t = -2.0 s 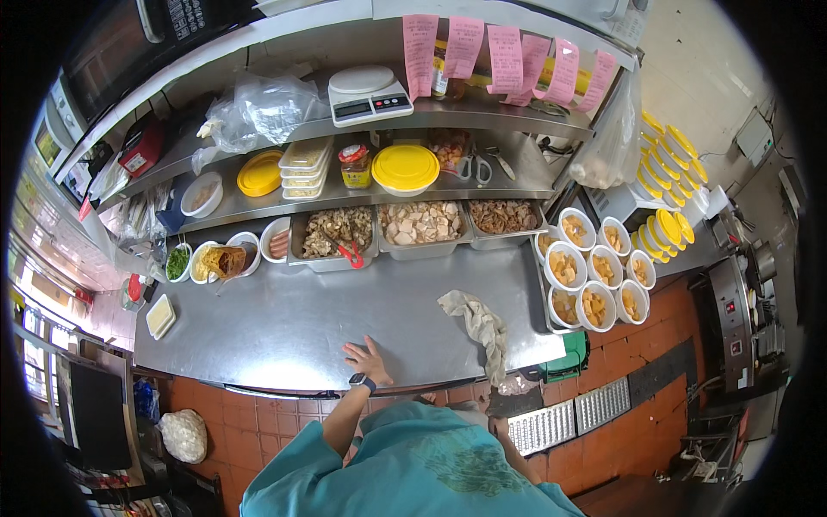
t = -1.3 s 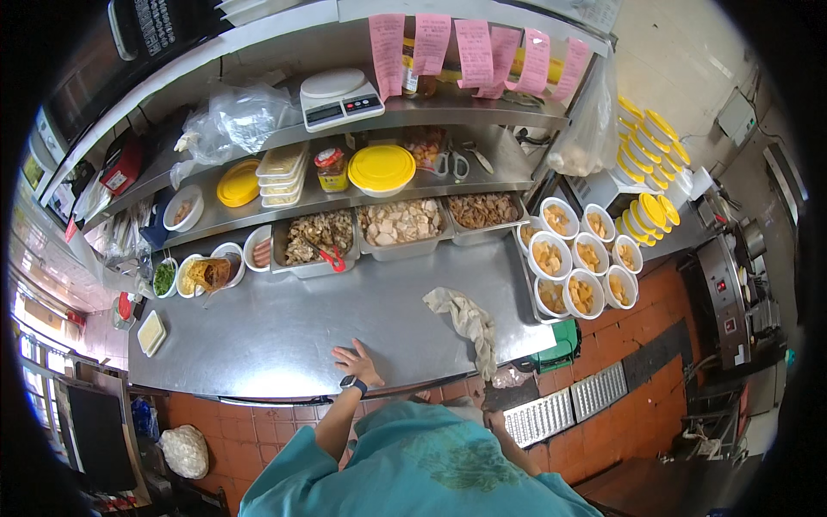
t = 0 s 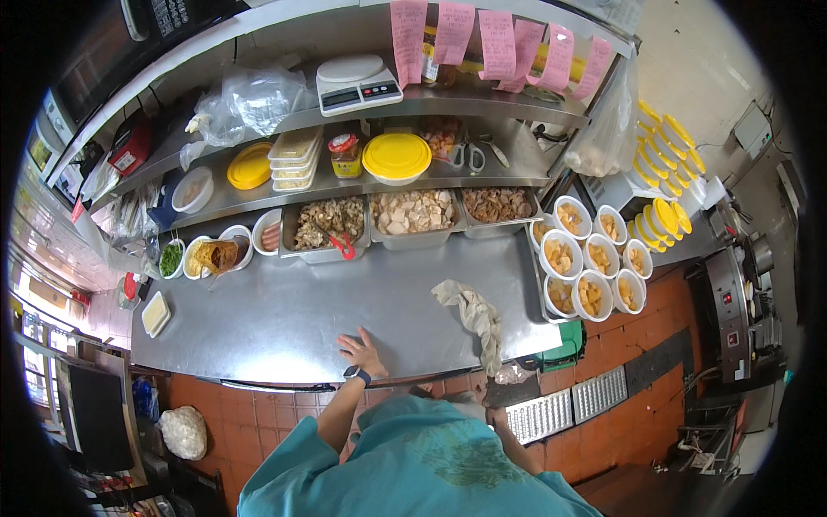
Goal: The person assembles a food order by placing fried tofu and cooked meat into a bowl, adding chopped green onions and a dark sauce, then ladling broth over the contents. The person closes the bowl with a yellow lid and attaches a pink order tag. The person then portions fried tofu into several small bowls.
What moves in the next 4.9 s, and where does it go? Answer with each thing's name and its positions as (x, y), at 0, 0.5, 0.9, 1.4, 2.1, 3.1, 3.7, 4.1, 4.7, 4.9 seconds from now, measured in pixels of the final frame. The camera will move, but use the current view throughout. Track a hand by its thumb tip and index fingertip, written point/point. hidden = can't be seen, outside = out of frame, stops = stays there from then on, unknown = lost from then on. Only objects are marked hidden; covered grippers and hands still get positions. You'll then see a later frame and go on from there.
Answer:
white bowl of fried tofu: (629, 291) (629, 291) (629, 291) (629, 291) (629, 291) (629, 291) (628, 291) (627, 296) (458, 337) (409, 428)
left hand: (387, 374)/(355, 329) (387, 374)/(354, 328) (385, 373)/(355, 328) (386, 373)/(356, 327) (387, 372)/(356, 328) (374, 375)/(345, 330) (431, 426)/(422, 419) (448, 411)/(444, 406) (432, 424)/(418, 410) (398, 456)/(387, 441)
right hand: (487, 408)/(485, 408) (485, 408)/(484, 410) (486, 410)/(484, 410) (482, 408)/(483, 412) (482, 407)/(483, 410) (545, 383)/(541, 385) (626, 312)/(616, 317) (626, 313)/(617, 314) (490, 331)/(484, 333) (433, 404)/(430, 403)

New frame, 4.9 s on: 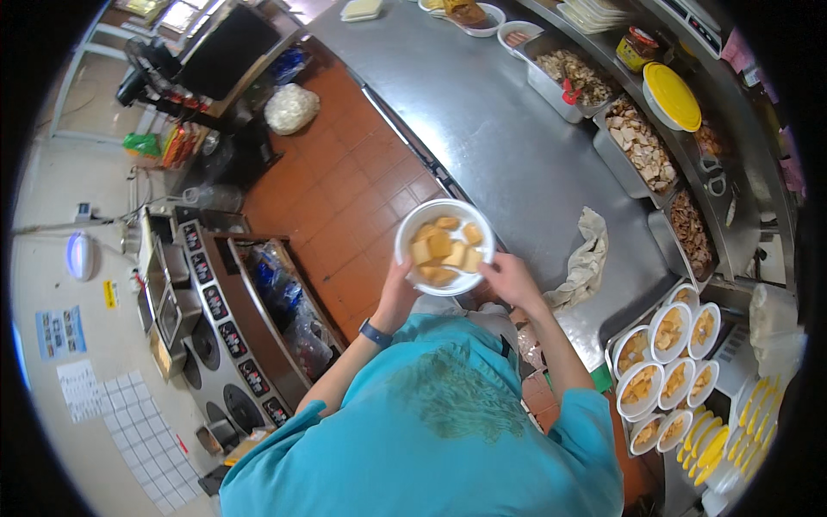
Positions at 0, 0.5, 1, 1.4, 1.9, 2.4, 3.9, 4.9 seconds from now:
white bowl of fried tofu: (445, 247) (405, 155) (376, 141) (438, 123) (489, 98) (519, 105) (534, 115) (526, 123)
metal tongs with red handle: (566, 83) (566, 83) (578, 92) (578, 77) (568, 91) (580, 86) (548, 119) (579, 107)
left hand: (407, 257)/(416, 241) (376, 155)/(398, 158) (344, 150)/(368, 149) (410, 123)/(430, 129) (474, 93)/(485, 102) (501, 93)/(509, 104) (517, 100)/(529, 112) (516, 110)/(520, 116)
right hand: (479, 264)/(478, 262) (548, 124)/(562, 119) (589, 115)/(598, 120) (591, 93)/(616, 106) (580, 111)/(593, 122) (596, 120)/(608, 129) (563, 163)/(578, 172) (579, 138)/(591, 146)

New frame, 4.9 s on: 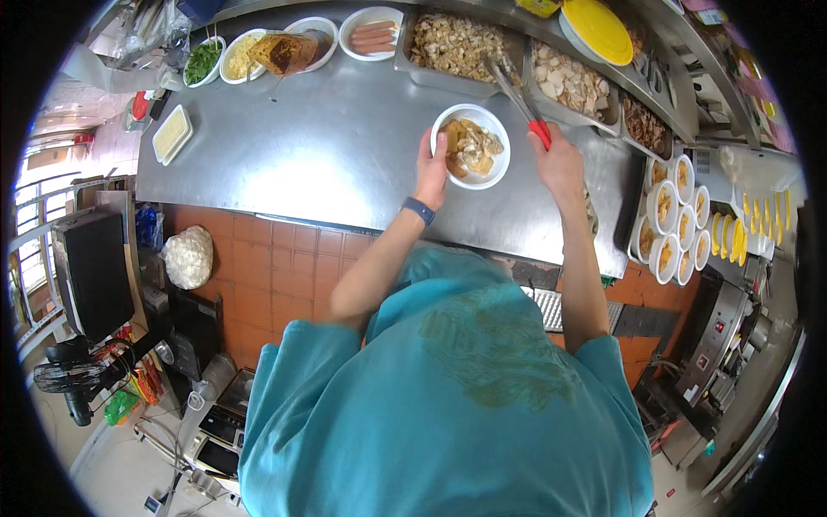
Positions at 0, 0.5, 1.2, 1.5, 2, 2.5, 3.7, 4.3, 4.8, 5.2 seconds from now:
white bowl of fried tofu: (469, 147) (463, 150) (486, 159) (495, 168) (510, 206) (533, 150) (559, 161) (550, 149) (556, 158) (556, 179)
metal tongs with red handle: (518, 100) (535, 106) (577, 105) (585, 107) (574, 98) (606, 128) (621, 175) (602, 118) (617, 183) (663, 177)
left hand: (441, 133)/(438, 127) (431, 140)/(433, 134) (453, 146)/(460, 143) (458, 150)/(474, 150) (477, 196)/(487, 187) (506, 137)/(508, 133) (525, 135)/(541, 139) (515, 128)/(531, 130) (525, 131)/(538, 134) (529, 154)/(541, 157)
right hand: (534, 133)/(544, 128) (556, 142)/(562, 117) (598, 125)/(616, 131) (608, 130)/(618, 123) (601, 115)/(604, 105) (621, 144)/(614, 156) (646, 206)/(649, 195) (626, 150)/(627, 145) (639, 220)/(638, 218) (671, 210)/(676, 211)

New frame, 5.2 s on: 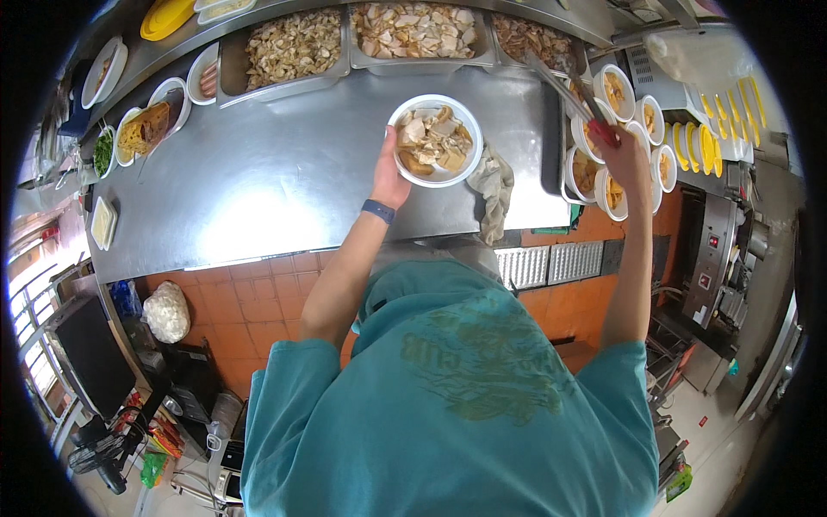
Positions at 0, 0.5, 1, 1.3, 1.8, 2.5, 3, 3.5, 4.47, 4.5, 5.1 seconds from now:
white bowl of fried tofu: (434, 141) (476, 137) (518, 106) (520, 103) (513, 109) (507, 110) (504, 115) (497, 116) (392, 155) (386, 160) (325, 352)
metal tongs with red handle: (572, 96) (568, 67) (586, 97) (570, 133) (581, 138) (564, 153) (557, 147) (560, 125) (492, 93) (488, 83) (451, 27)
left hand: (387, 127)/(412, 123) (435, 124)/(454, 119) (480, 84)/(498, 85) (480, 79)/(501, 83) (473, 84)/(495, 87) (465, 87)/(487, 90) (457, 93)/(482, 93) (450, 94)/(475, 94) (339, 155)/(367, 141) (331, 161)/(360, 145) (319, 387)/(310, 362)
right hand: (592, 132)/(604, 132) (584, 91)/(590, 92) (603, 128)/(598, 135) (603, 175)/(598, 179) (610, 185)/(615, 178) (601, 191)/(598, 189) (591, 187)/(594, 180) (596, 173)/(592, 178) (520, 143)/(528, 133) (517, 129)/(526, 123) (452, 71)/(482, 55)

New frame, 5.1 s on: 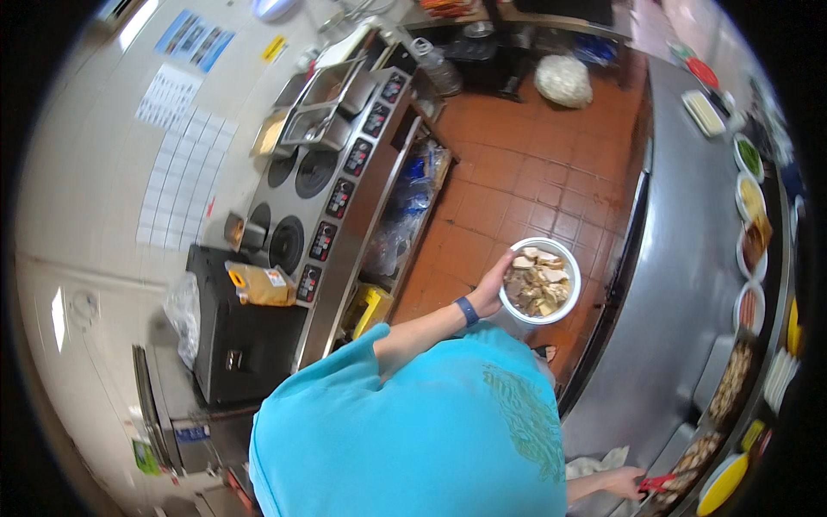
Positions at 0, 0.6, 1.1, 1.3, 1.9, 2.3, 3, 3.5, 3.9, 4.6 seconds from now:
white bowl of fried tofu: (539, 280) (416, 167) (321, 174) (314, 179) (311, 172) (289, 139) (297, 106) stops
metal tongs with red handle: hidden (299, 84) (299, 84) (299, 84) (298, 81) (301, 84) (284, 59) stops
left hand: (510, 251)/(532, 255) (382, 168)/(406, 162) (300, 195)/(310, 184) (295, 197)/(304, 195) (297, 178)/(302, 185) (274, 147)/(280, 152) (282, 121)/(292, 116) stops
right hand: (647, 470)/(642, 491) (484, 153)/(488, 142) (323, 68)/(322, 64) (313, 72)/(310, 65) (307, 80)/(319, 71) (309, 83)/(319, 75) (303, 49)/(308, 47) (305, 48)/(306, 45) (309, 49)/(301, 50) (303, 48)/(298, 48)

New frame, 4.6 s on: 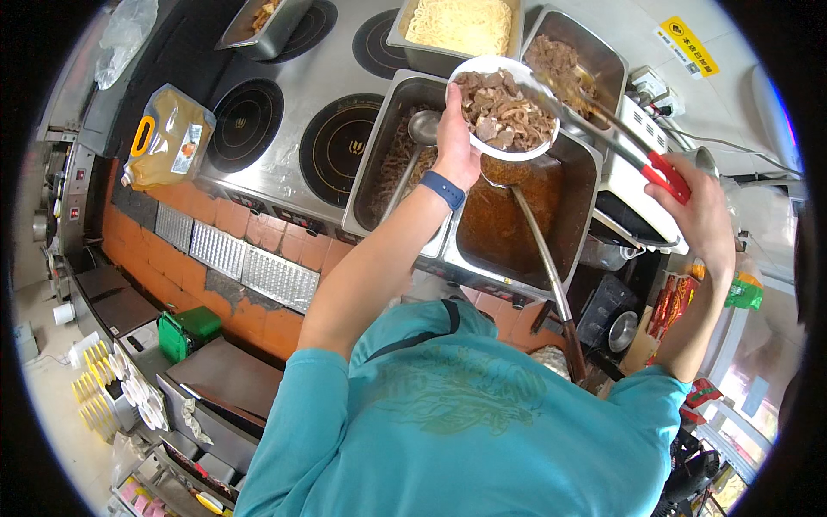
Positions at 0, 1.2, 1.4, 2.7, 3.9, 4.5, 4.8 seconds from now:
white bowl of fried tofu: (504, 109) (495, 105) (491, 110) (484, 116) (487, 115) (480, 111) (479, 111)
metal tongs with red handle: (607, 134) (599, 150) (615, 143) (619, 101) (604, 150) (589, 152) (616, 127)
left hand: (450, 85)/(477, 85) (437, 93)/(464, 87) (434, 97)/(460, 91) (428, 103)/(453, 97) (429, 99)/(458, 95) (424, 96)/(454, 90) (422, 97)/(448, 92)
right hand: (654, 188)/(665, 161) (631, 195)/(639, 183) (637, 183)/(647, 171) (636, 131)/(645, 128) (638, 200)/(640, 193) (628, 191)/(637, 175) (649, 175)/(653, 166)

